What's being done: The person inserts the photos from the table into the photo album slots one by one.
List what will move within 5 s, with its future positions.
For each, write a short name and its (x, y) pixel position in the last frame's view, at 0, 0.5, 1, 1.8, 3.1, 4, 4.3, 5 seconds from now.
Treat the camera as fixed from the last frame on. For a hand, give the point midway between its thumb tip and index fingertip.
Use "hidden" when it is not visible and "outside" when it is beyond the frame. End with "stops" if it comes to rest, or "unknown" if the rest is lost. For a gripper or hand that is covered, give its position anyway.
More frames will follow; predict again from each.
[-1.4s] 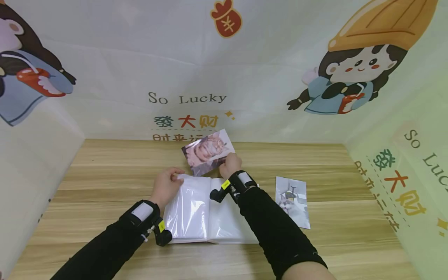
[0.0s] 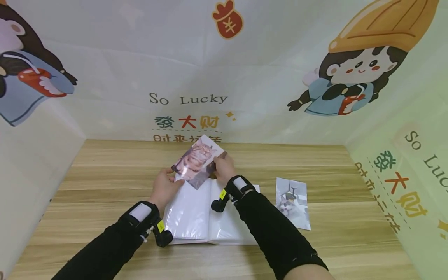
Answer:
ginger cat photo: (204, 157) (201, 162) (202, 161) (198, 163) (193, 177) (190, 194) (190, 199) (190, 206)

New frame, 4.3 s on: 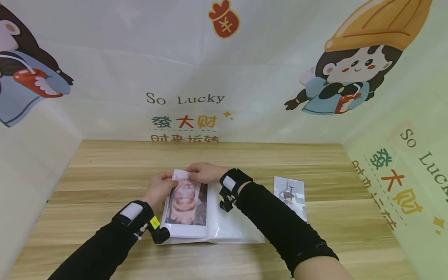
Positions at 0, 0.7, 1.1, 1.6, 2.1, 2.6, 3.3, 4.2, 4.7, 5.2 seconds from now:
ginger cat photo: (188, 198) (188, 206) stops
gray and white photo: (290, 201) (290, 201) (290, 201) (290, 201) (290, 201) (290, 201) (286, 205) (288, 194) (262, 144) (238, 141)
left hand: (176, 176) (176, 176) (176, 176) (175, 176) (174, 179) (191, 180) (213, 182) stops
right hand: (185, 172) (184, 179) (185, 181) (200, 148) (258, 143) (290, 174) (283, 186) (285, 172) (268, 132) (244, 150)

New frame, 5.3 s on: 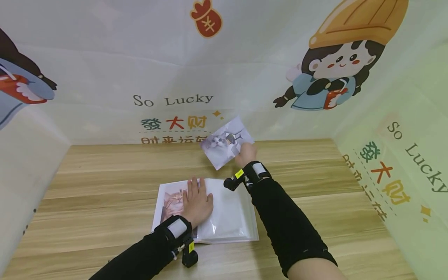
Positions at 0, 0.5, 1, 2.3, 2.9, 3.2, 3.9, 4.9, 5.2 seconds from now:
gray and white photo: (227, 143) (220, 154) (216, 162) (223, 162) (220, 164) (221, 170) (220, 178) (220, 188) (220, 196)
right hand: (234, 152) (228, 161) (224, 157) (232, 151) (227, 152) (226, 154) (224, 164) (208, 163) (209, 170)

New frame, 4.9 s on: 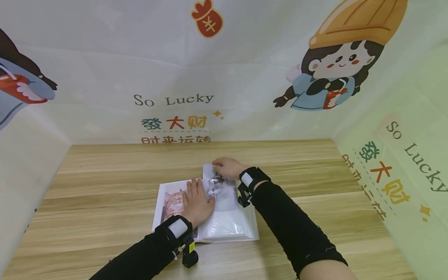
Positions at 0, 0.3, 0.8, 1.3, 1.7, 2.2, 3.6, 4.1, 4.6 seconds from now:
ginger cat photo: (180, 209) (180, 209) (180, 209) (180, 209) (180, 209) (180, 209) (179, 220) (178, 228) (183, 221)
gray and white photo: (221, 187) (220, 195) (221, 202) (221, 206) (221, 207) (222, 208) (219, 210) (219, 212) (222, 213)
white photo album: (202, 211) (202, 211) (202, 211) (202, 211) (202, 211) (202, 211) (201, 217) stops
right hand: (209, 163) (209, 170) (210, 176) (210, 181) (210, 182) (211, 184) (220, 222) (222, 223) (216, 202)

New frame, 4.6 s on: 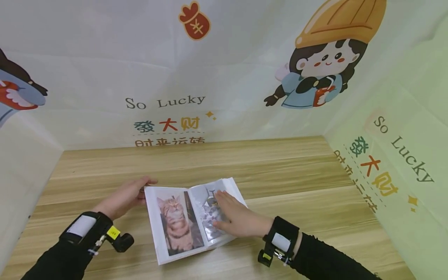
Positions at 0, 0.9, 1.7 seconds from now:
white photo album: (197, 219) (212, 213) (220, 207)
left hand: (154, 177) (188, 190) (195, 201)
right hand: (211, 202) (198, 175) (218, 176)

